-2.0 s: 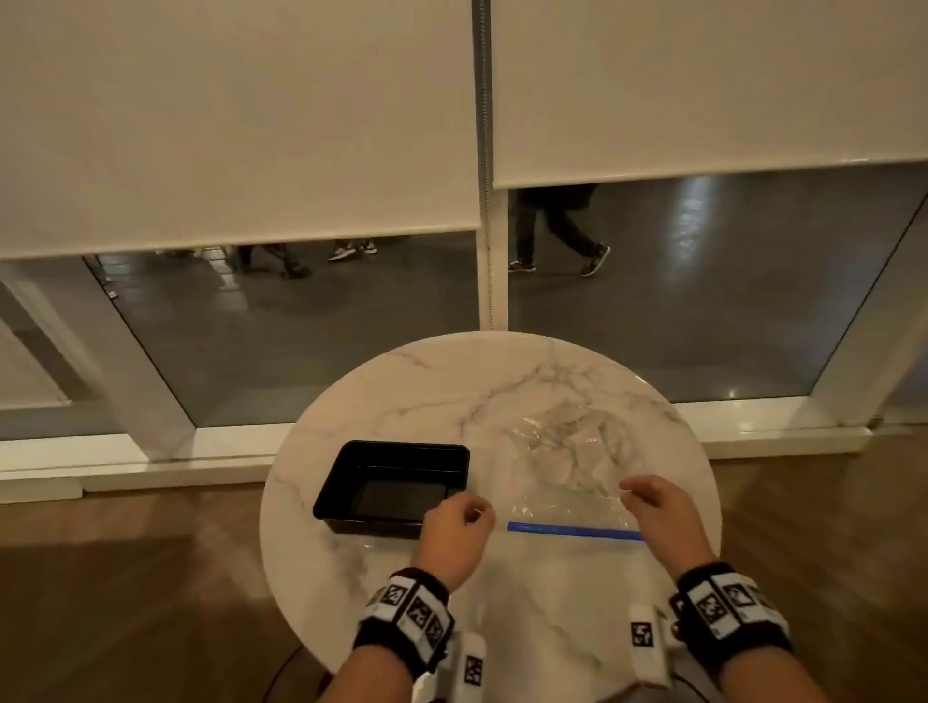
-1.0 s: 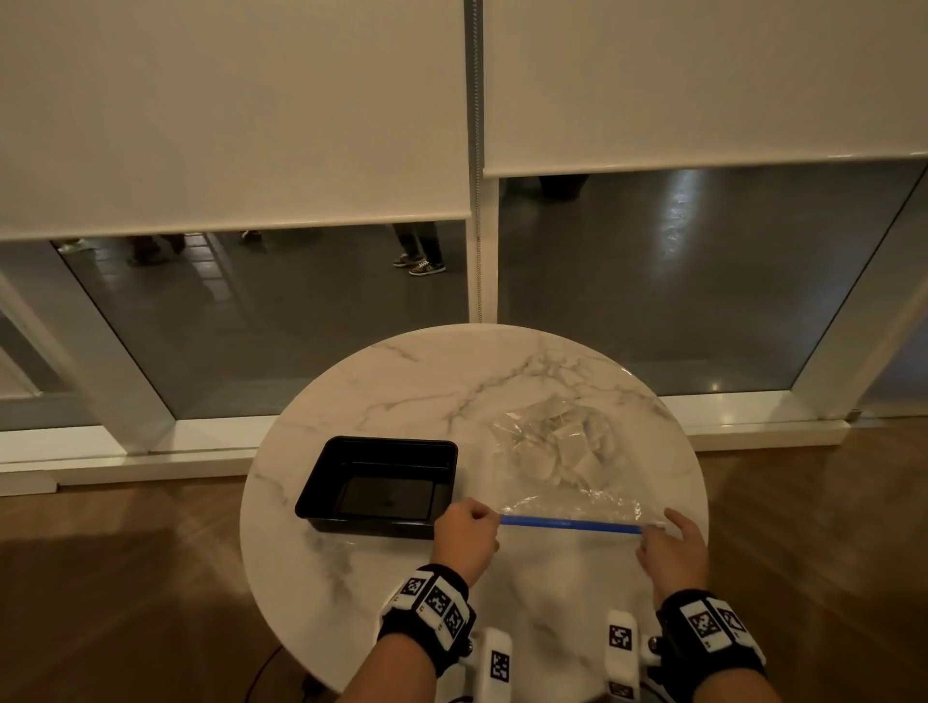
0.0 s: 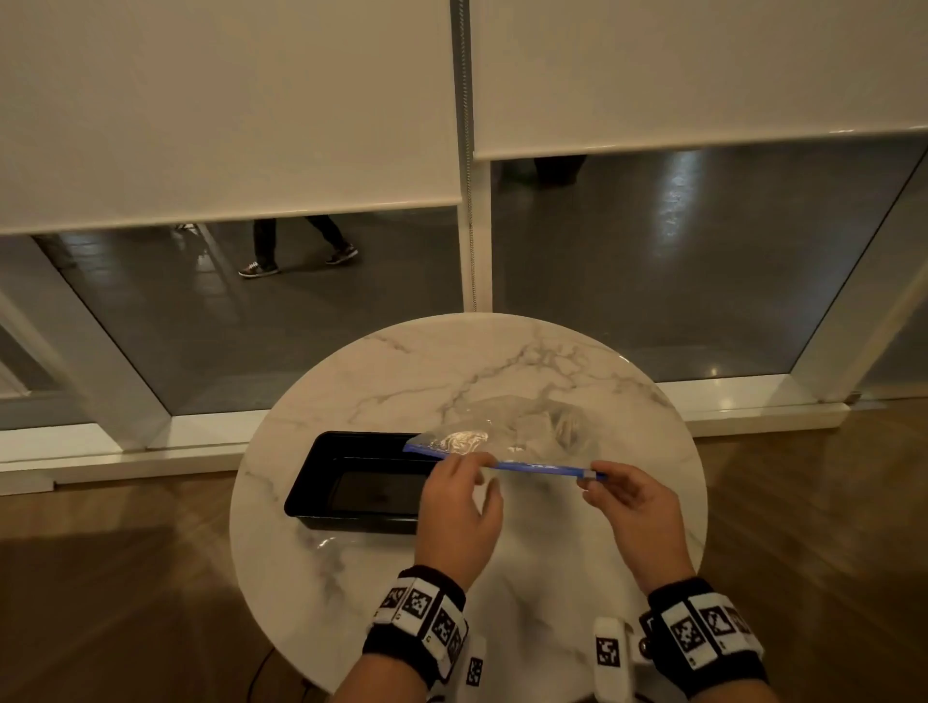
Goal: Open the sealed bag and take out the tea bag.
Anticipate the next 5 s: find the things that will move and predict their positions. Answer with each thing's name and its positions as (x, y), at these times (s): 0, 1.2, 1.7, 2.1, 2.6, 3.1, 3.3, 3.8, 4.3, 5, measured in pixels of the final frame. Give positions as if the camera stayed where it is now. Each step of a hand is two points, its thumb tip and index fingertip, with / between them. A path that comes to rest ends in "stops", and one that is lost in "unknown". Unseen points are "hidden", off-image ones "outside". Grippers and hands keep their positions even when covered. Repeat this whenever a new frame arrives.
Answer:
clear zip bag with blue seal: (515, 438) (557, 440) (565, 440) (573, 450) (579, 462) (558, 445) (551, 441) (542, 443) (545, 439) (549, 438)
bunch of white tea bags: hidden hidden hidden hidden hidden hidden hidden hidden (540, 478) (558, 502)
left hand: (496, 482)/(497, 462) (443, 473)/(452, 469) (520, 485)/(524, 477) (504, 514)/(534, 475) (521, 526)/(541, 461) (520, 525)/(521, 455) (516, 516)/(524, 453) (497, 508)/(524, 463) (505, 509)/(523, 456) (504, 510)/(534, 471)
right hand: (589, 489)/(591, 470) (670, 461)/(666, 456) (658, 454)/(658, 446) (551, 494)/(540, 493) (563, 517)/(555, 508) (547, 447)/(558, 458) (515, 476)/(537, 474) (520, 475)/(529, 486) (548, 460)/(549, 476) (559, 495)/(558, 482)

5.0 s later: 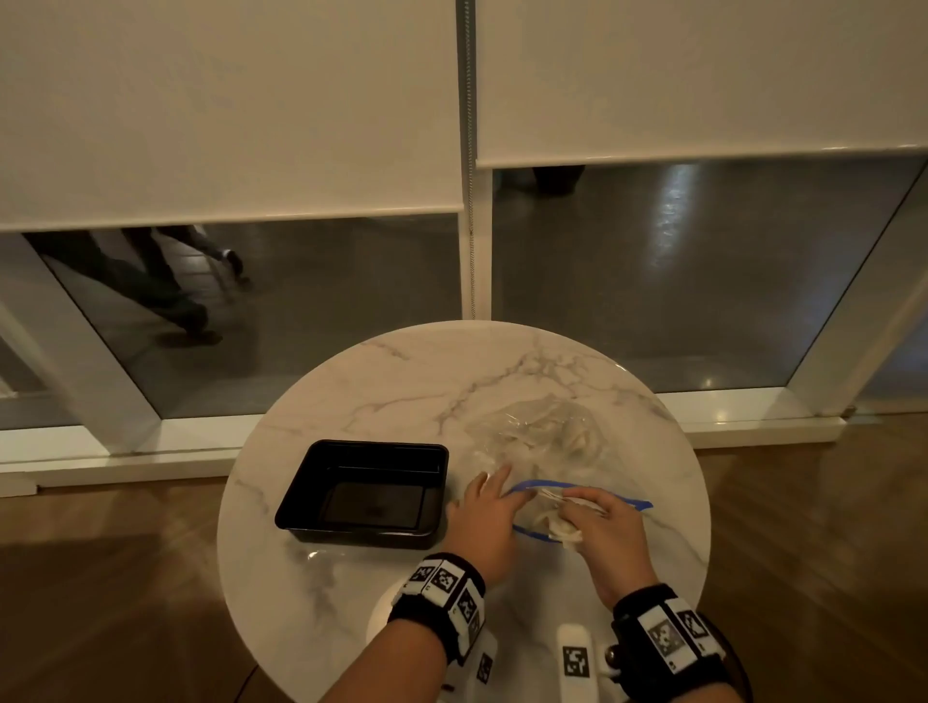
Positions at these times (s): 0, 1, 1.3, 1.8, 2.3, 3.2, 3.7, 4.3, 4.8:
bunch of white tea bags: (560, 519) (468, 571) (462, 562) (449, 604) stops
small handful of white tea bags: hidden hidden hidden hidden hidden (542, 505) (541, 511) (570, 509) hidden
left hand: (503, 526)/(535, 486) (488, 519)/(491, 508) (479, 544)/(473, 520) (464, 560)/(473, 531) (508, 539)/(516, 521) (521, 512)/(548, 479) (523, 523)/(549, 493) (549, 510)/(545, 473) (424, 534)/(428, 518)
right hand: (561, 511)/(560, 498) (476, 525)/(467, 495) (493, 500)/(482, 482) (545, 537)/(535, 548) (557, 535)/(541, 493) (541, 512)/(541, 512) (541, 505)/(545, 519) (568, 504)/(576, 499) (512, 570)/(521, 550)

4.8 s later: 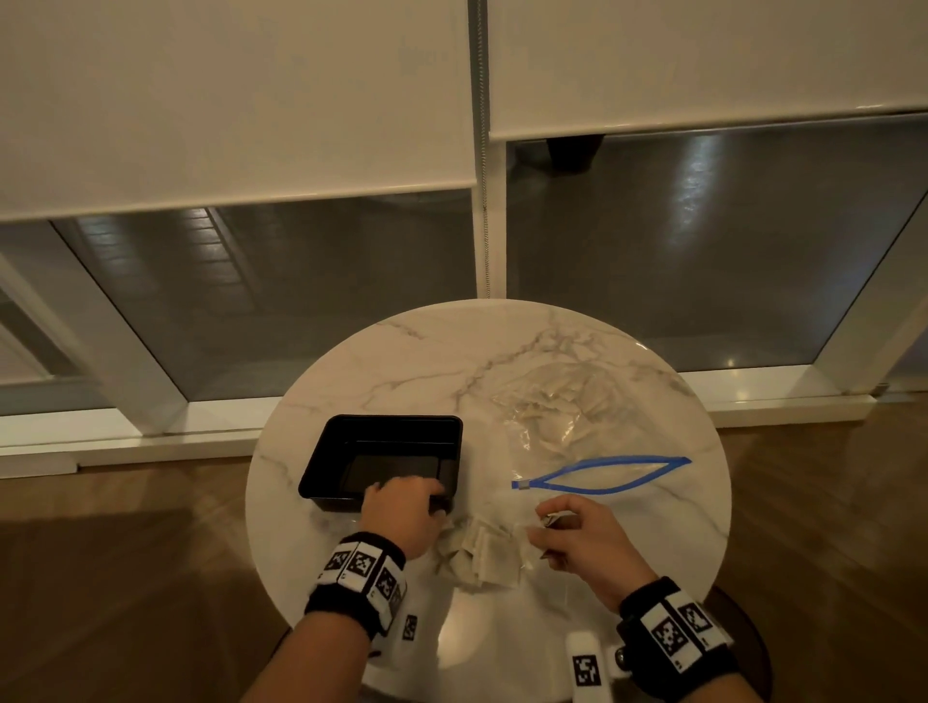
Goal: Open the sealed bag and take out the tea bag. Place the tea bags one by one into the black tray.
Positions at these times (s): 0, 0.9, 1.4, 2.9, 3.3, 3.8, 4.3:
black plastic tray: (383, 461) (394, 488) (394, 488) (410, 490) stops
white tea bag: (551, 520) (491, 513) (444, 484) hidden (373, 464) (361, 463) (361, 463)
left hand: (442, 504)/(446, 489) (489, 505)/(492, 494) (429, 478)/(432, 473) (361, 442)/(374, 440) (398, 441)/(392, 435) (471, 523)/(469, 513) (463, 519)/(473, 515)
right hand: (529, 538)/(537, 519) (497, 518)/(507, 477) (467, 489)/(466, 487) (457, 520)/(456, 499) (463, 507)/(460, 491) (522, 542)/(526, 532) (514, 571)/(518, 551)

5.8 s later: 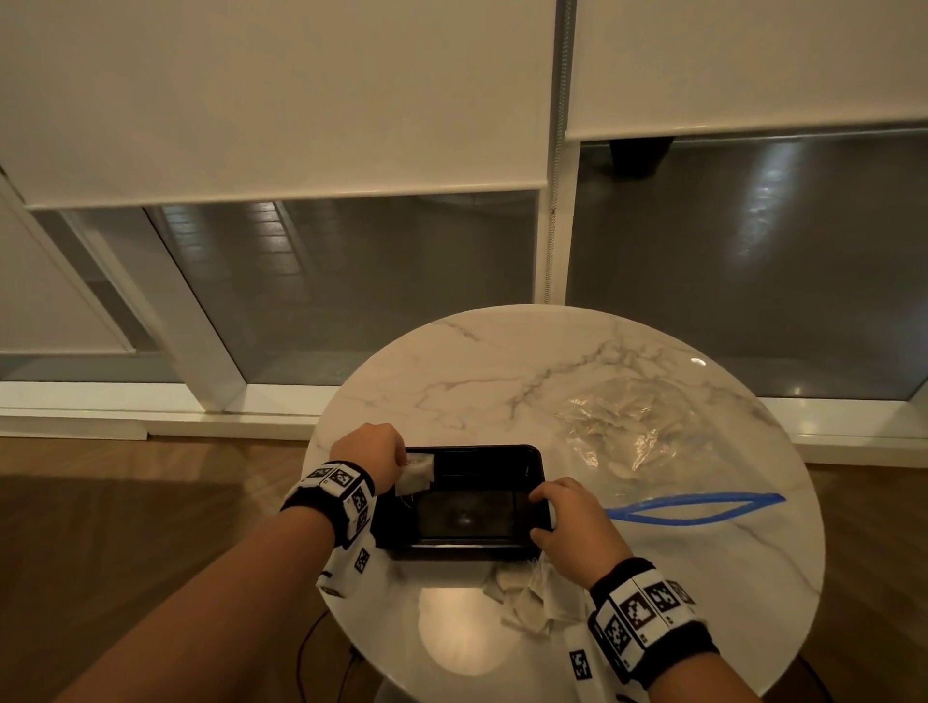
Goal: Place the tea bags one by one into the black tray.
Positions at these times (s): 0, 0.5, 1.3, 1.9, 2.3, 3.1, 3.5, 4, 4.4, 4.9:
black plastic tray: (460, 500) (459, 503) (464, 503) (462, 502) (460, 503) (464, 497) (487, 493) stops
white tea bag: (410, 480) (410, 482) hidden hidden (426, 468) stops
white tea bag: hidden hidden hidden hidden (581, 561) (587, 553) (614, 547) (537, 489) (454, 475) (445, 484)
left hand: (396, 463)/(402, 466) (390, 462)/(396, 468) (449, 487)/(459, 458) (451, 496)/(446, 469) (540, 503)/(537, 505) (539, 535)/(550, 528) (568, 535)/(573, 524) (422, 470)/(399, 453) (409, 481)/(435, 492) (409, 484)/(429, 484)
right hand: (533, 526)/(525, 495) (533, 527)/(526, 496) (533, 527)/(526, 497) (531, 525)/(524, 495) (589, 527)/(588, 551) (579, 567)/(584, 541) (610, 559)/(611, 532) (544, 483)/(542, 478) (467, 486)/(457, 474) (459, 485)/(455, 476)

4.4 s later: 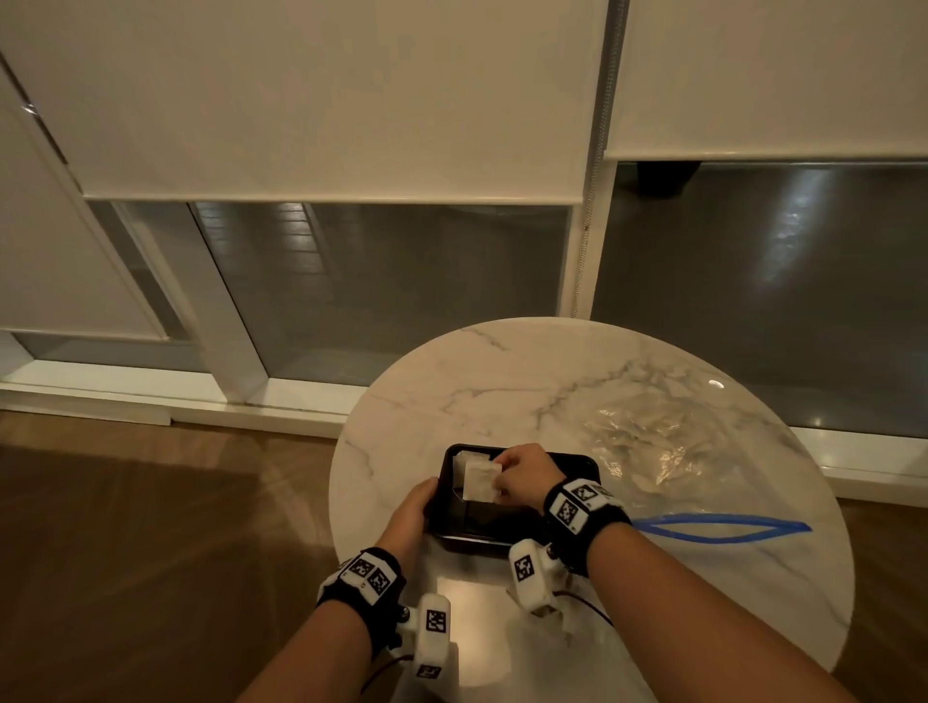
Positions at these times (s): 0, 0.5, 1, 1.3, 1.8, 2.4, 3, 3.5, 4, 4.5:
white tea bag: (483, 480) (472, 488) stops
right hand: (495, 491)/(486, 479) (485, 490)/(483, 481) (488, 486)/(485, 477) (486, 485)/(485, 478) (473, 489)/(481, 485) (477, 481)/(485, 495) (479, 486)/(486, 499) (480, 494)/(489, 485) (481, 490)/(486, 482) (502, 468)/(506, 462)

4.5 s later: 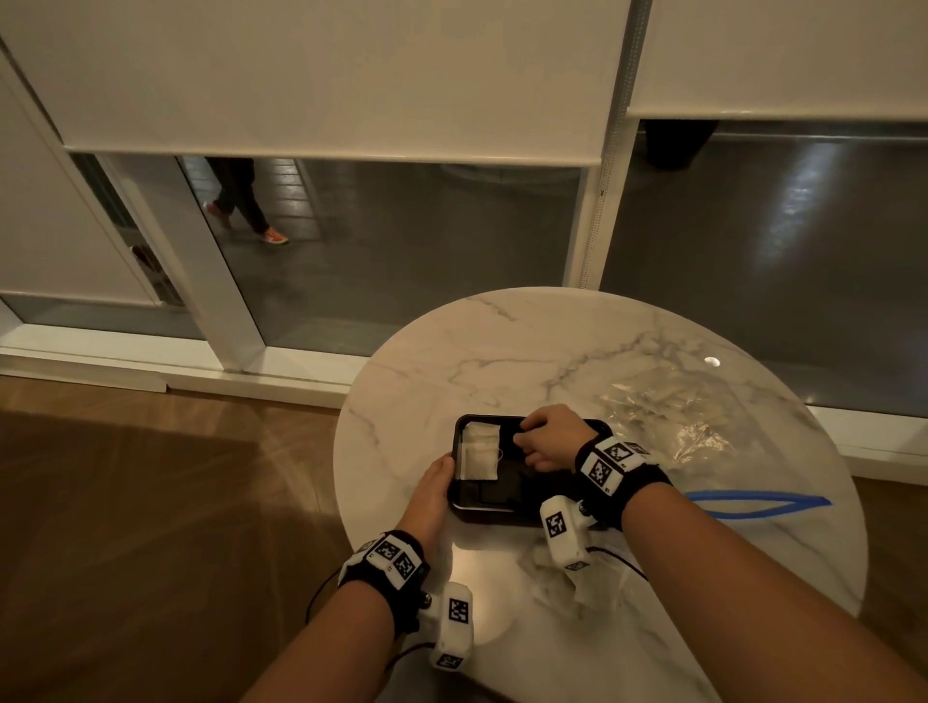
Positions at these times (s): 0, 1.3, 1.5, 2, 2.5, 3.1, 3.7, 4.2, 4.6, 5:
white tea bag: hidden (612, 561) (614, 567) (612, 571) (593, 494) (508, 455) (479, 473) stops
left hand: (456, 453)/(467, 459) (596, 567)/(599, 553) (596, 554)/(602, 554) (604, 579)/(599, 574) (579, 498)/(567, 499) (442, 461)/(436, 450) (457, 477)/(462, 467) stops
right hand: (515, 440)/(519, 434) (602, 573)/(612, 569) (605, 579)/(614, 571) (610, 601)/(620, 587) (601, 507)/(598, 507) (513, 465)/(514, 456) (489, 484)/(501, 477) (486, 486)/(499, 480) (483, 487)/(501, 474) (498, 461)/(506, 458)

